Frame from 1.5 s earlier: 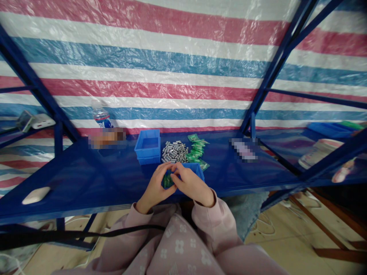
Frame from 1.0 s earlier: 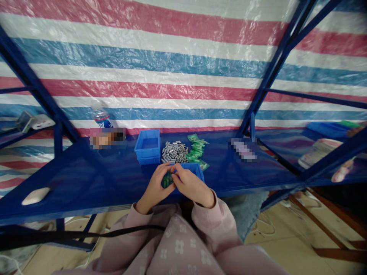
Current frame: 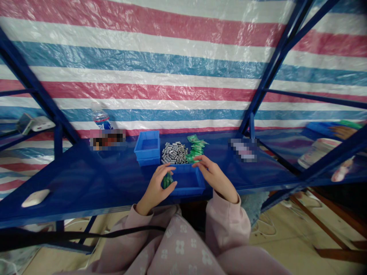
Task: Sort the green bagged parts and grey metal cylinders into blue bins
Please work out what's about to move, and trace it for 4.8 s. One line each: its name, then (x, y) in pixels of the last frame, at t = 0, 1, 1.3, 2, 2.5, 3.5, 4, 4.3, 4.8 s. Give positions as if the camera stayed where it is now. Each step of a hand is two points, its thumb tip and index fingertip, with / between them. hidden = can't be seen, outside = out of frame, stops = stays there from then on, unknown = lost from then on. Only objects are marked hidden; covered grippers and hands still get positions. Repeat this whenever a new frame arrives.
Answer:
small green parts bag: (203, 165) (203, 165) (204, 166) (211, 167) (213, 160) (183, 167) (172, 178) hidden hidden
left hand: (175, 180)/(176, 170) (175, 181)/(175, 168) (175, 180)/(175, 168) (174, 180)/(175, 168) (174, 181)/(175, 168) (175, 180)/(176, 170) (175, 183)/(175, 172) (177, 187)/(176, 171) (178, 189)/(176, 174)
right hand: (199, 164)/(194, 160) (201, 167)/(201, 163) (201, 169)/(203, 165) (211, 173)/(212, 166) (215, 161)/(215, 155) (186, 166)/(185, 169) (177, 179)/(175, 181) (173, 177)/(173, 183) (176, 180)/(175, 189)

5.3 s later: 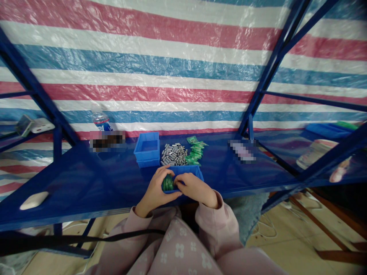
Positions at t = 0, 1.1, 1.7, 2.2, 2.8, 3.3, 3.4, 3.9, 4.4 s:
small green parts bag: hidden (193, 161) (193, 161) (197, 159) (205, 153) (203, 157) (201, 158) (179, 177) (174, 178)
left hand: (179, 191)/(175, 177) (175, 182)/(175, 174) (174, 181)/(173, 167) stops
right hand: (179, 183)/(174, 190) (203, 170)/(192, 170) (202, 167)/(193, 163) (206, 161)/(200, 159) (215, 154)/(213, 152) (211, 158)/(211, 150) (209, 159)/(209, 150) (188, 174)/(179, 163) (180, 179)/(172, 167)

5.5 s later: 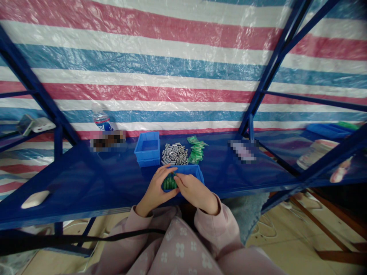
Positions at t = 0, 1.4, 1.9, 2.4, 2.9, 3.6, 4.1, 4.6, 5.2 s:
small green parts bag: (193, 140) (193, 140) (192, 140) (194, 133) (192, 166) (182, 179) (177, 180) hidden hidden
right hand: (175, 176)/(174, 182) (201, 124)/(198, 121) (195, 142)/(190, 138) (197, 133)/(195, 134) (197, 165)/(195, 160) (188, 180)/(185, 173) (183, 180)/(181, 166) (180, 182)/(178, 162) (179, 186)/(176, 162)

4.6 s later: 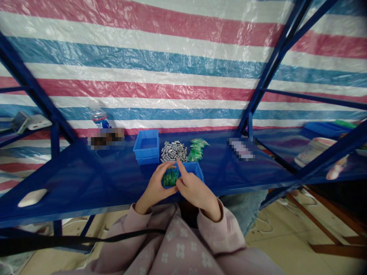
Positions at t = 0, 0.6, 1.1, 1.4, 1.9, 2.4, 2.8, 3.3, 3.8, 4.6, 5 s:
small green parts bag: hidden hidden hidden hidden hidden (196, 141) (196, 141) (194, 140) (196, 136) (185, 171) (182, 175)
right hand: (179, 180)/(178, 160) (179, 184)/(176, 160) (182, 182)/(175, 161) (183, 181)/(175, 160) (196, 167)/(188, 150) (204, 136)/(195, 132) (203, 144)/(194, 141) (196, 143)/(197, 143) (196, 137)/(195, 137) (189, 168)/(184, 161) (187, 172)/(182, 165)

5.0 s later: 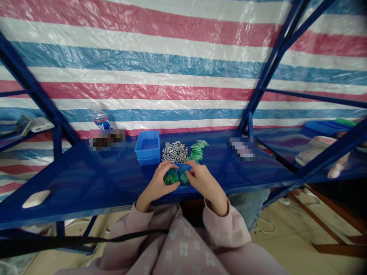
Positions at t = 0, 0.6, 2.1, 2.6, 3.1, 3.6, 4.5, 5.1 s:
small green parts bag: hidden hidden hidden (201, 144) (202, 142) (205, 143) (214, 147) (185, 178)
right hand: (188, 172)/(182, 165) (183, 175)/(176, 167) (206, 149)/(198, 141) (208, 148)/(199, 143) (205, 144)/(199, 140) unknown

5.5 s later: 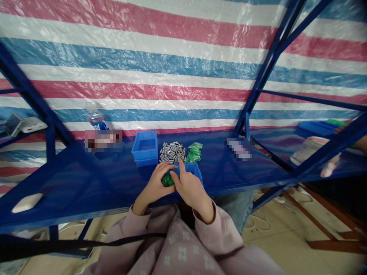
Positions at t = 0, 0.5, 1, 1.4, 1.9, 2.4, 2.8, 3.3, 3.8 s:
bunch of green bagged parts: (168, 180) (169, 178) (170, 177) (171, 177) (171, 177) (171, 177) (171, 177) (185, 179) hidden
small green parts bag: hidden hidden hidden (179, 182) (180, 181) (181, 181) (192, 179) stops
small green parts bag: hidden hidden (198, 143) (198, 143) (199, 143) (199, 144) (210, 139) (212, 159) (208, 167)
left hand: (175, 184)/(178, 169) (175, 185)/(178, 170) (177, 183)/(179, 172) (177, 181)/(178, 173) (177, 182)/(178, 172) (177, 182)/(178, 171) (177, 182)/(179, 171) (184, 182)/(194, 177) (198, 181)/(198, 180)
right hand: (173, 173)/(180, 160) (168, 174)/(176, 160) (174, 173)/(177, 160) (208, 149)/(201, 146) (204, 152)/(197, 149) (202, 149)/(196, 149) (211, 144)/(206, 143) (216, 160)/(212, 153) (213, 163)/(208, 163)

